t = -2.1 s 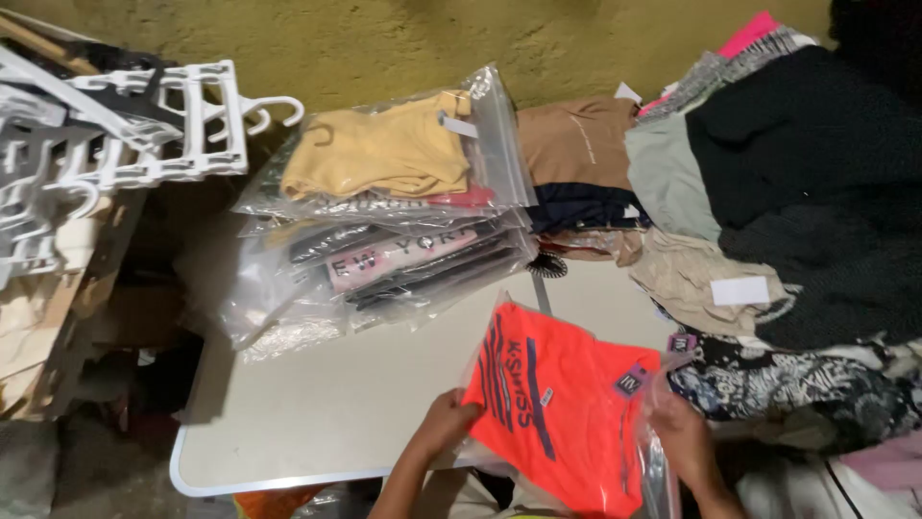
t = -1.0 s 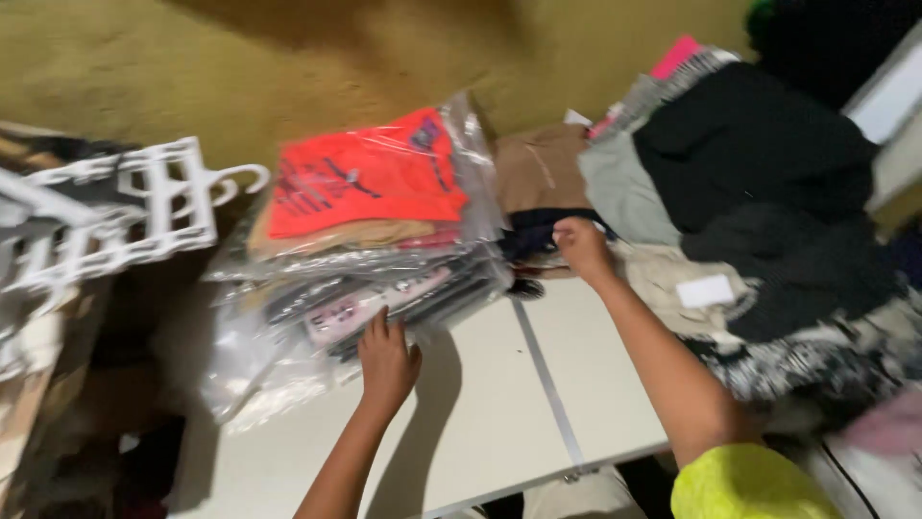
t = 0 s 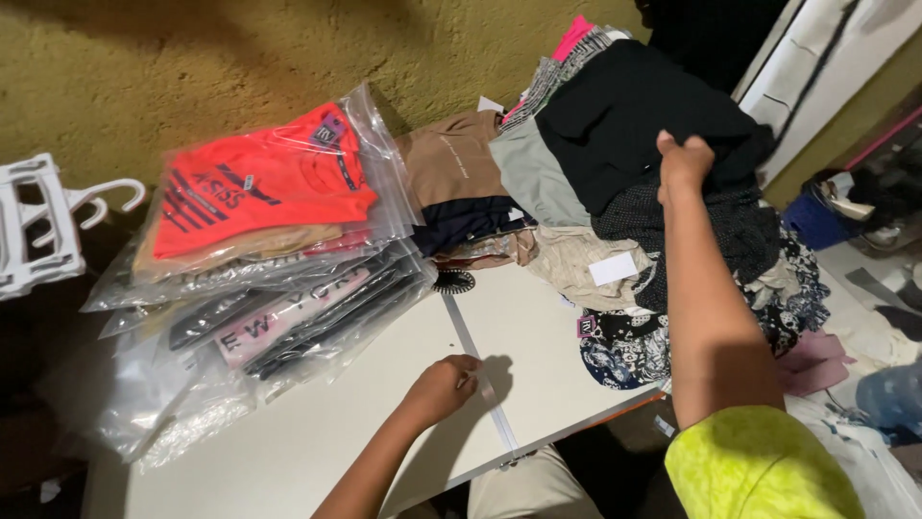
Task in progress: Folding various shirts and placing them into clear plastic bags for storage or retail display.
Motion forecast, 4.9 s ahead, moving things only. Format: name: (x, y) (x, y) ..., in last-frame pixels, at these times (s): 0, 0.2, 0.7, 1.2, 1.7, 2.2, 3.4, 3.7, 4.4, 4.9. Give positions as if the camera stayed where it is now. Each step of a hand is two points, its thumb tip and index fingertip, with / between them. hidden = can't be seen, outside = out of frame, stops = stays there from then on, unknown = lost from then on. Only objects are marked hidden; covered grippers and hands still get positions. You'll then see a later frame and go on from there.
black shirt with purple tag: (648, 123) (635, 117) (439, 352) (371, 402) (314, 405) (331, 349) (326, 357) (341, 362) (319, 382) (294, 408)
left hand: (473, 381)/(477, 369) (464, 384)/(468, 369) (393, 437)/(388, 416) (238, 504)/(248, 483) (182, 473)/(199, 444) (308, 442)/(279, 450) (206, 459)/(230, 440) (274, 455)/(287, 450) (230, 471)/(252, 455) (183, 488)/(210, 458)
right hand: (658, 130)/(669, 147) (599, 130)/(603, 130) (369, 491)/(376, 476) (480, 436)/(463, 368) (494, 318)/(497, 321) (455, 335)/(459, 312) (467, 226)/(474, 211) (464, 303)/(471, 293) (494, 298)/(502, 290) (519, 327)/(502, 321)

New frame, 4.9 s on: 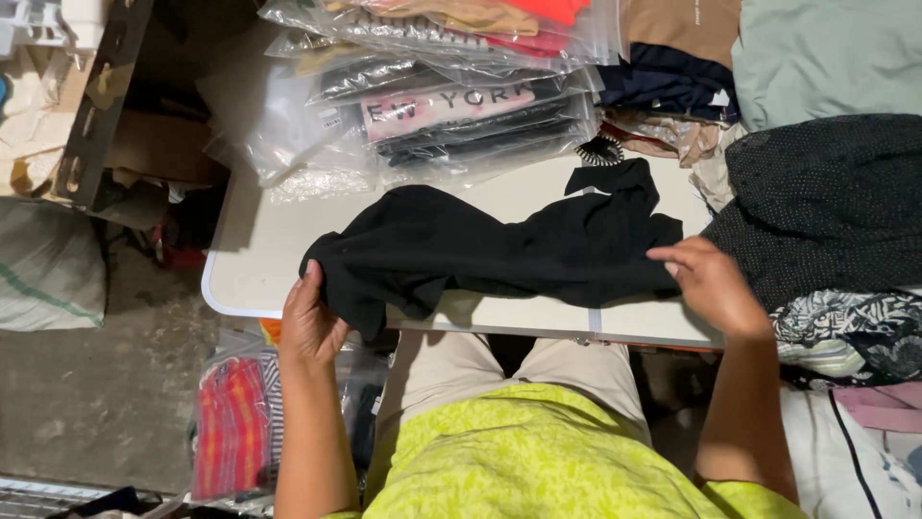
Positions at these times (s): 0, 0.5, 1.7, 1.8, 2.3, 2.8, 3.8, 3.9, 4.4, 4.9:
black shirt with purple tag: (497, 257) (506, 259) (503, 227) (502, 246) (516, 266) (499, 242) (520, 238) (521, 239) (507, 252) (500, 248)
left hand: (310, 263)/(335, 249) (331, 273)/(352, 265) (289, 349)/(292, 319) (352, 360)/(355, 336) (413, 413)/(418, 398) (388, 281)/(379, 279) (391, 280)/(387, 282) (400, 284)/(392, 281) (390, 296)/(385, 285) (388, 249)/(377, 258)
right hand: (666, 270)/(650, 255) (649, 307)/(640, 298) unknown

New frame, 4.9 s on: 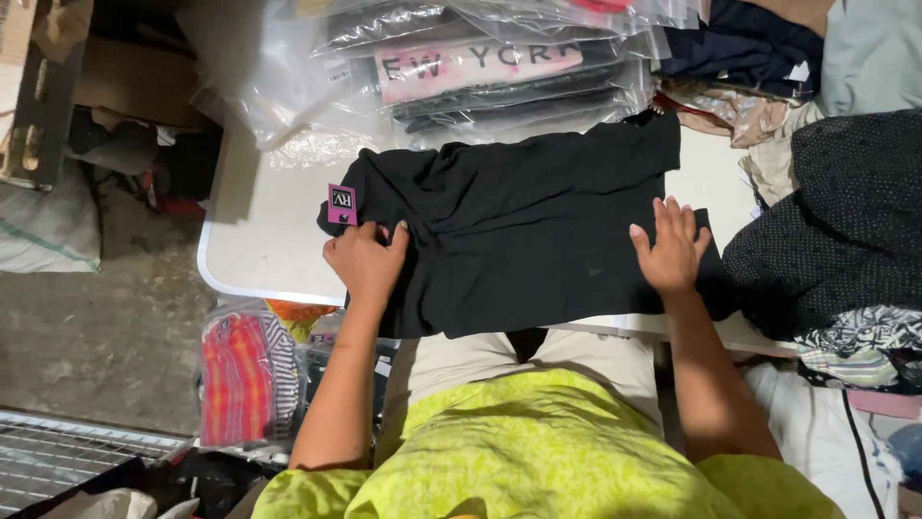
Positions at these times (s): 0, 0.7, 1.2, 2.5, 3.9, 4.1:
black shirt with purple tag: (516, 231) (515, 231) (523, 251) (552, 264) (525, 257) (529, 242)
left hand: (394, 226)/(381, 236) (401, 273)/(382, 273) (400, 261)/(374, 262) (364, 247)/(372, 240) (378, 202)/(358, 186) (382, 177)/(360, 156)
right hand: (633, 228)/(659, 200) (662, 230)/(677, 229) (676, 245)/(694, 239) (727, 268)/(714, 251) (674, 201)/(671, 193) (682, 177)/(679, 169)

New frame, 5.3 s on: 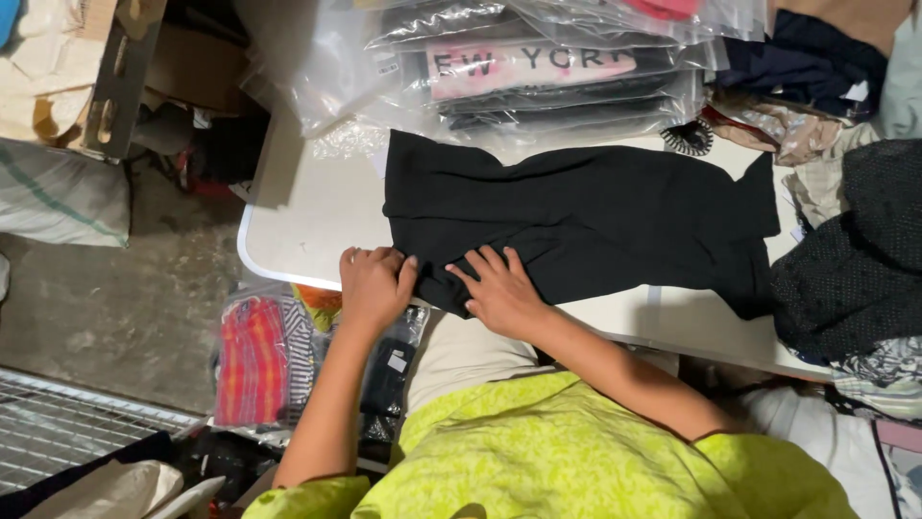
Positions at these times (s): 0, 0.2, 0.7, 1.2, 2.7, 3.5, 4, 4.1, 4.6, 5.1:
black shirt with purple tag: (576, 223) (575, 228) (560, 219) (560, 219) (536, 231) (560, 236) (557, 237) (533, 238) (508, 243) (516, 238)
left hand: (408, 258)/(402, 264) (418, 212)/(405, 232) (388, 52)/(404, 76) (543, 183)/(539, 175) (543, 239)/(542, 200) (579, 262)/(571, 219) (515, 209)/(543, 210) (469, 200)/(505, 199) (459, 222)/(443, 202) (513, 238)/(497, 196)
right hand: (467, 305)/(452, 266) (457, 306)/(450, 270) (393, 412)/(376, 380) (427, 476)/(409, 470) (763, 252)/(760, 253) (778, 241)/(775, 252) (666, 208)/(685, 200) (536, 237)/(534, 210) (597, 250)/(601, 236) (586, 252)/(605, 248)

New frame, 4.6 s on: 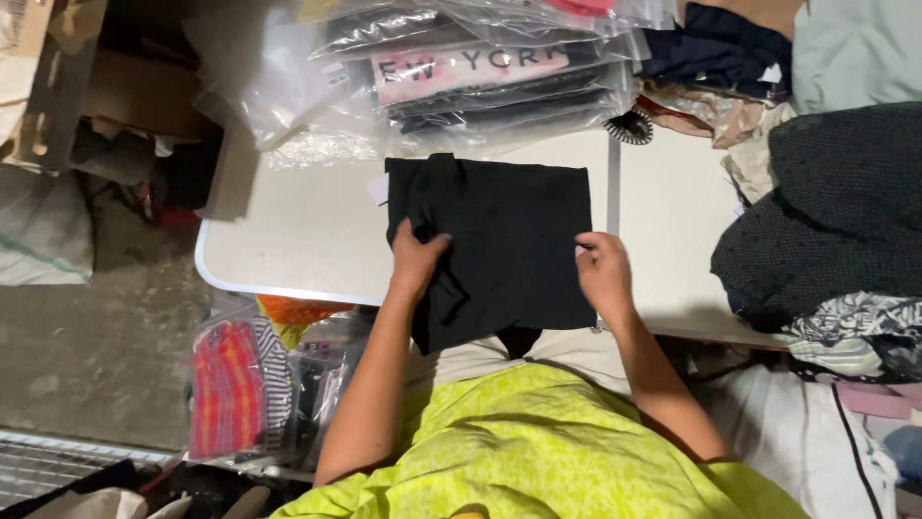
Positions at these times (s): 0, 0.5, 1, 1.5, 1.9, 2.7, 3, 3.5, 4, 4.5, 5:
black shirt with purple tag: (493, 248) (500, 243) (495, 241) (606, 246) (606, 227) (541, 222) (551, 209) (569, 207) (580, 215) (586, 219) (582, 223)
left hand: (443, 232)/(427, 213) (495, 243)/(477, 204) (522, 260)/(500, 219) (597, 250)/(603, 223) (545, 227)/(559, 215) (492, 235)/(513, 225) (507, 225)/(529, 219) (472, 235)/(496, 233) (524, 296)/(523, 268) (505, 293)/(511, 286) (516, 299)/(518, 276)
right hand: (579, 249)/(582, 235) (568, 252)/(587, 248) (575, 247)/(562, 228) (631, 225)/(612, 188) (505, 226)/(512, 211) (631, 291)/(641, 250) (658, 236)/(660, 214) (681, 262)/(695, 232) (679, 274)/(684, 254) (705, 276)/(702, 271) (679, 271)/(691, 258)

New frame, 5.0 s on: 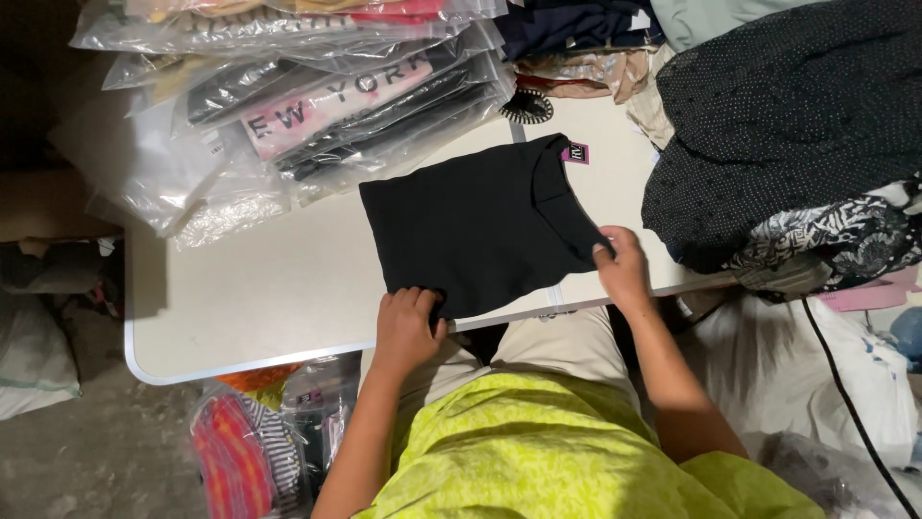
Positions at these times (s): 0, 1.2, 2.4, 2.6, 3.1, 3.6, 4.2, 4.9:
empty clear plastic bag: hidden hidden (204, 194) (204, 194) (193, 179) (202, 180) (197, 183) (213, 194)
left hand: (442, 320)/(437, 298) (463, 268)/(430, 224) (243, 256)/(191, 253) (234, 253)/(189, 246) (224, 241)/(208, 234) (223, 243)/(214, 229) (221, 237)/(221, 224) (253, 233)/(223, 228)
right hand: (597, 244)/(604, 229) (441, 225)/(441, 187) (374, 239)/(367, 235) (273, 246)/(263, 239) (212, 237)/(211, 206) (245, 237)/(245, 224) (262, 227)/(259, 224) (280, 239)/(282, 236)

